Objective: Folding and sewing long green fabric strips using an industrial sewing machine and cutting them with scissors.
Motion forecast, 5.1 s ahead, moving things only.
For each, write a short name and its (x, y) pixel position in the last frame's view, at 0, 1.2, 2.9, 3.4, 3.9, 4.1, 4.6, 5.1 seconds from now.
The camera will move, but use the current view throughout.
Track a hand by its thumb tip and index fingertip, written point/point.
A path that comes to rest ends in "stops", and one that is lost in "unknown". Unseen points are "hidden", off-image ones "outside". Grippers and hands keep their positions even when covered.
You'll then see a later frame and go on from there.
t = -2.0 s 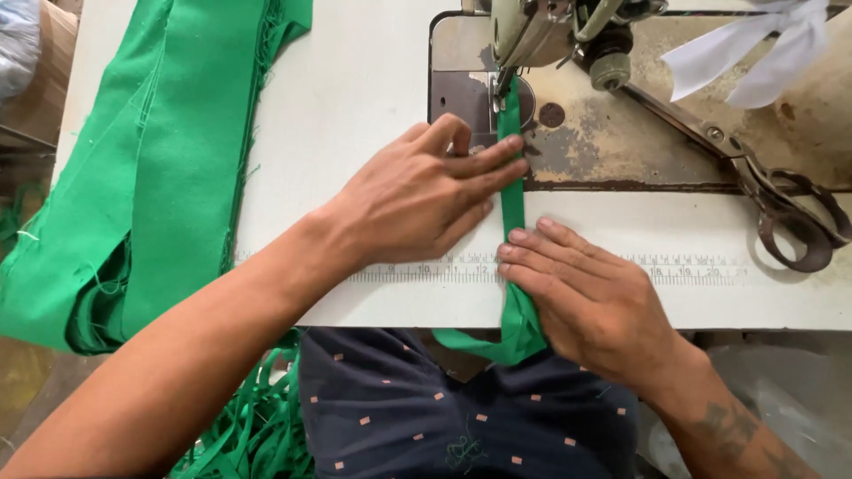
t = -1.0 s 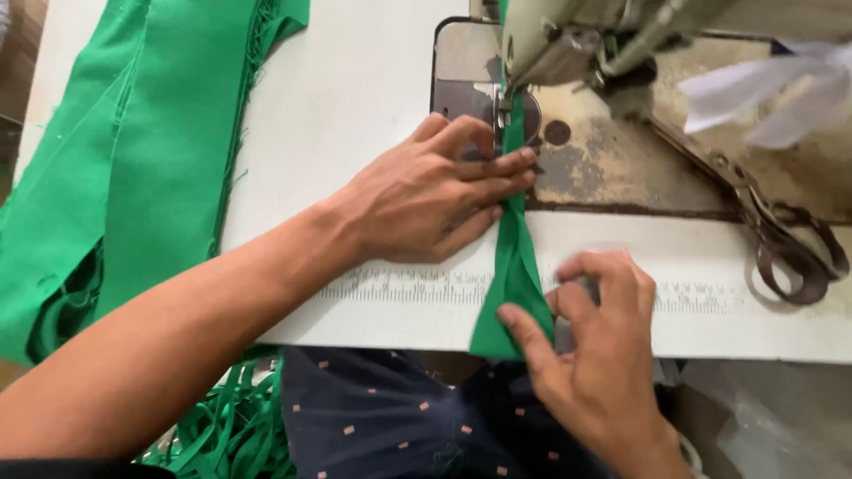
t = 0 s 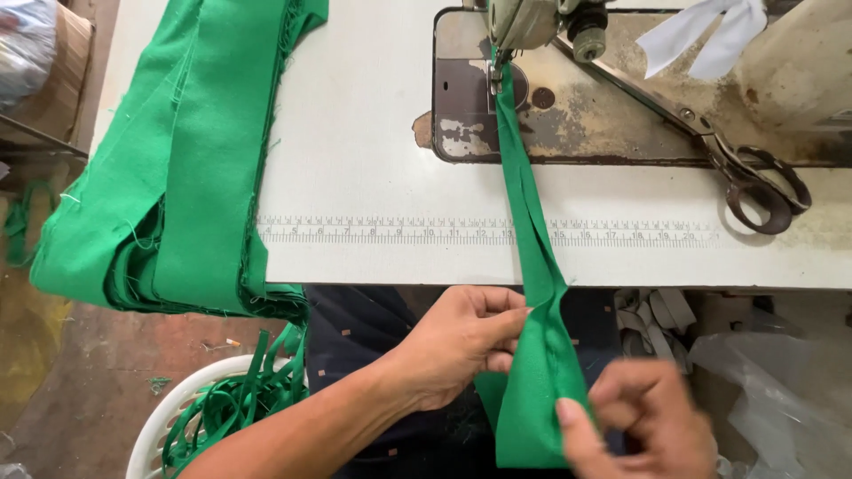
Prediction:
long folded green fabric strip: (532, 253) (511, 212) (517, 184) (521, 144) (525, 232) (536, 247) (527, 198) (514, 196)
left hand: (543, 310)/(530, 331) (505, 215)/(477, 237) outside (505, 254)/(517, 251) (530, 278)/(543, 299) (534, 288)/(512, 311) (517, 199)/(520, 226) (519, 205)/(533, 229)
right hand: (568, 396)/(596, 397) (511, 254)/(523, 272) (544, 194)/(532, 164) unknown

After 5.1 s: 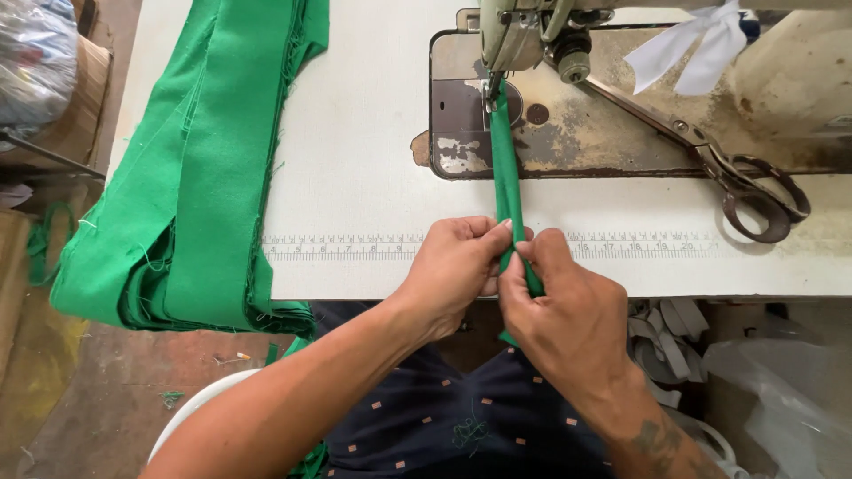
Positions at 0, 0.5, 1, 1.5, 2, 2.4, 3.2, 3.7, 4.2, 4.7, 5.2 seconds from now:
long folded green fabric strip: (510, 213) (512, 217) (505, 196) (507, 177) (509, 198) (535, 243) (524, 237) (518, 226) (511, 218) (509, 195) (501, 165)
left hand: (515, 221)/(531, 244) (520, 229)/(539, 266) (454, 71)/(450, 89) (492, 35)/(485, 42) (501, 14)/(476, 25) (468, 208)/(495, 228) (523, 292)/(506, 327) (517, 235)/(524, 254) (517, 230)/(528, 272) (448, 59)/(423, 94) unknown
right hand: (522, 252)/(524, 260) (551, 207)/(533, 181) (513, 255)/(491, 235) (506, 220)/(487, 207) (529, 218)/(509, 173) (561, 315)/(573, 304) (521, 231)/(526, 244) (536, 243)/(544, 249) (547, 228)/(539, 209) (519, 255)/(496, 235) (510, 226)/(485, 207)

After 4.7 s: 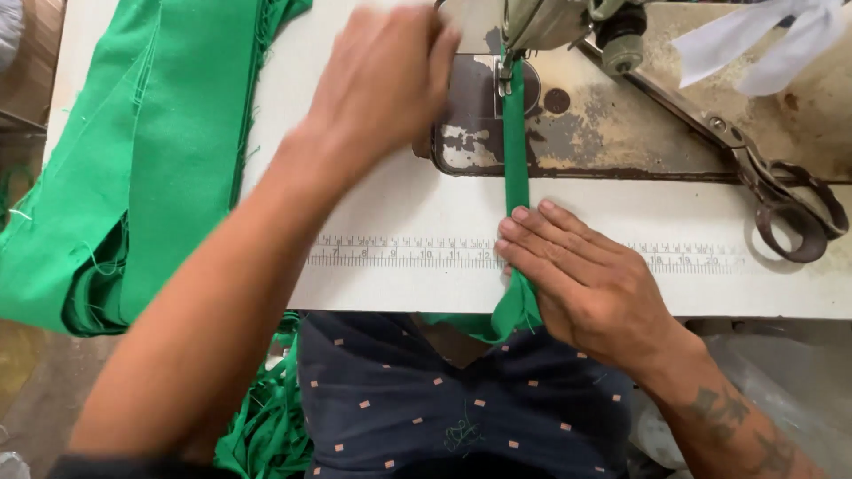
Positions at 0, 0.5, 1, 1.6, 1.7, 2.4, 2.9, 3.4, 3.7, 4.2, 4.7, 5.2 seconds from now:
long folded green fabric strip: (516, 197) (511, 164) (513, 198) (545, 271) (540, 267) (535, 244) (534, 227) (525, 211) (512, 201) (510, 225) (510, 198) (509, 150)
right hand: (523, 266)/(500, 243) (515, 233)/(488, 210) (540, 217)/(510, 158) (574, 380)/(623, 375) (573, 377)/(616, 385) (551, 204)/(540, 219) (545, 217)/(543, 225) (537, 222)/(554, 238) (523, 235)/(528, 245) (516, 237)/(496, 201) (516, 262)/(491, 239) (508, 199)/(486, 176)

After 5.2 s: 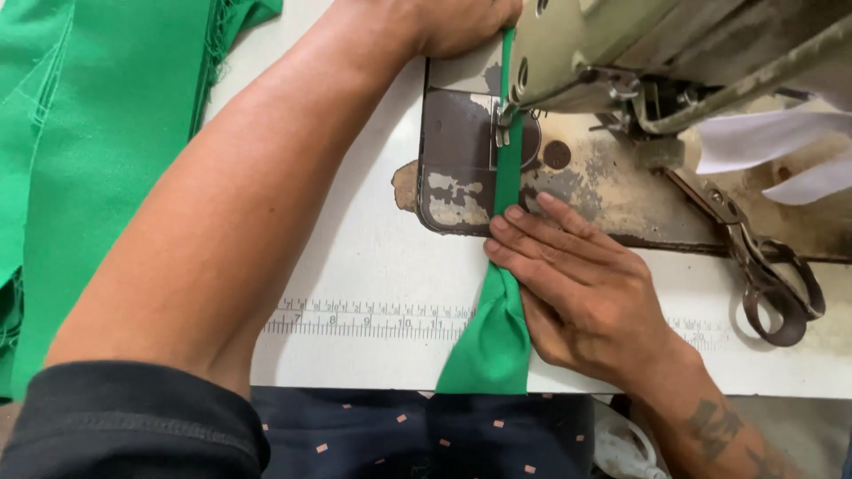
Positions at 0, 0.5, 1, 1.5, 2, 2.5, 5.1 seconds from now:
long folded green fabric strip: (506, 206) (497, 265) (539, 348) (530, 322) (521, 269) (514, 265) (520, 288)
left hand: (509, 16)/(501, 33) (435, 47)/(436, 21) (509, 357)/(556, 378) (515, 367)/(516, 391) (517, 278)/(528, 279) (508, 286)/(536, 315) (508, 393)/(483, 415)
right hand: (507, 277)/(485, 249) (485, 383)/(524, 368) outside (536, 286)/(527, 282) (536, 296)/(548, 302) (564, 276)/(556, 257) unknown

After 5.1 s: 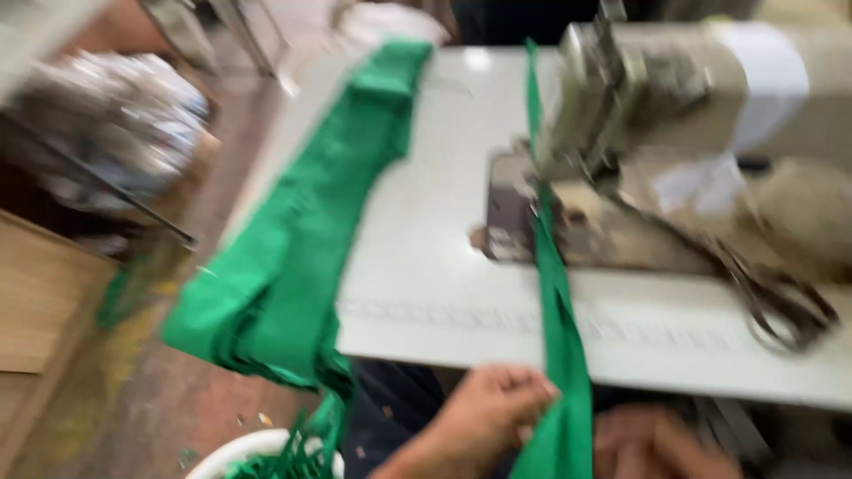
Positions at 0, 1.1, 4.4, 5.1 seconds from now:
long folded green fabric strip: (559, 313) (558, 309) (557, 277) (570, 324)
left hand: (559, 397)/(540, 414) (557, 320)/(567, 337) (573, 381)/(554, 404) (555, 351)/(542, 375)

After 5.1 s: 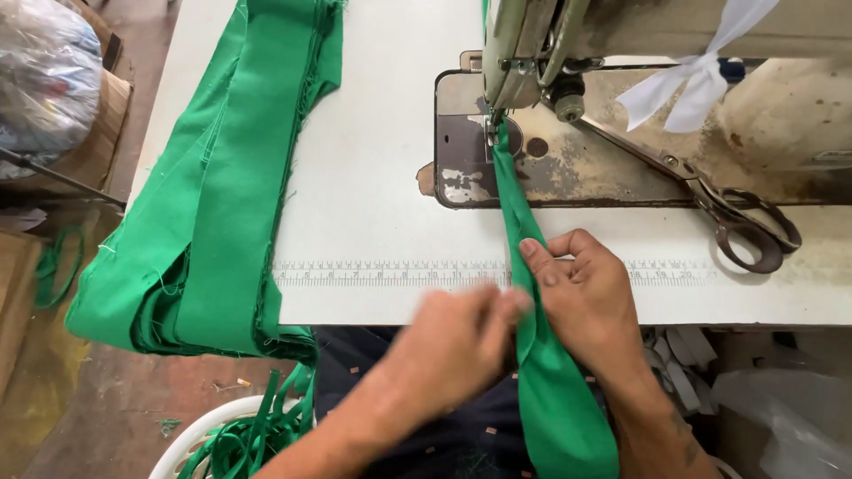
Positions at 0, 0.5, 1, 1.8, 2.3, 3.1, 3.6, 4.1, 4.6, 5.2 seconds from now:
long folded green fabric strip: (523, 259) (509, 231) (509, 238) (508, 226) (509, 209) (537, 273) (526, 281) (524, 269) (509, 238) (504, 251)
left hand: (508, 290)/(496, 315) (508, 241)/(514, 246) (512, 247)/(523, 281) (489, 251)/(524, 200) (478, 226)/(512, 194) (481, 236)/(497, 237) (538, 316)/(543, 327) (508, 257)/(486, 307) (506, 247)/(523, 261) (523, 267)/(508, 303)
right hand: (514, 243)/(520, 263) (521, 253)/(527, 264) (530, 232)/(513, 200) (503, 278)/(500, 252) (515, 235)/(501, 226) (569, 339)/(595, 342) (576, 347)/(580, 319) (523, 238)/(519, 261) (520, 261)/(530, 257) (518, 268)/(491, 238)

